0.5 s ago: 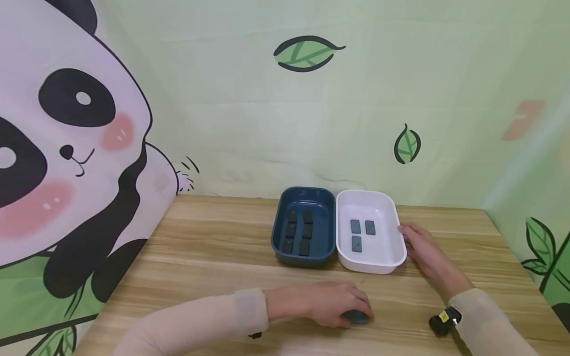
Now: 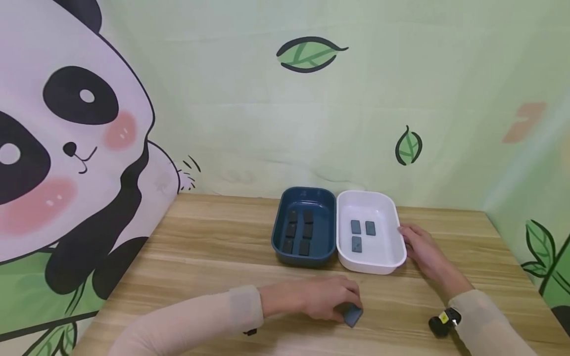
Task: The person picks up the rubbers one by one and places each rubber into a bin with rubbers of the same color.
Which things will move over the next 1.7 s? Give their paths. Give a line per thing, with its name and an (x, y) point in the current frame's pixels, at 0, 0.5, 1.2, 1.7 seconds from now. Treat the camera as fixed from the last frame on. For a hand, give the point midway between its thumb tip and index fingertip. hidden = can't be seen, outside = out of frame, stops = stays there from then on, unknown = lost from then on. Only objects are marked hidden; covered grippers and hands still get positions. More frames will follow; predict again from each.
blue-grey rectangular rubber: (352, 314) (361, 310) (374, 245) (373, 243)
left hand: (344, 304) (352, 298) (364, 242) (364, 237)

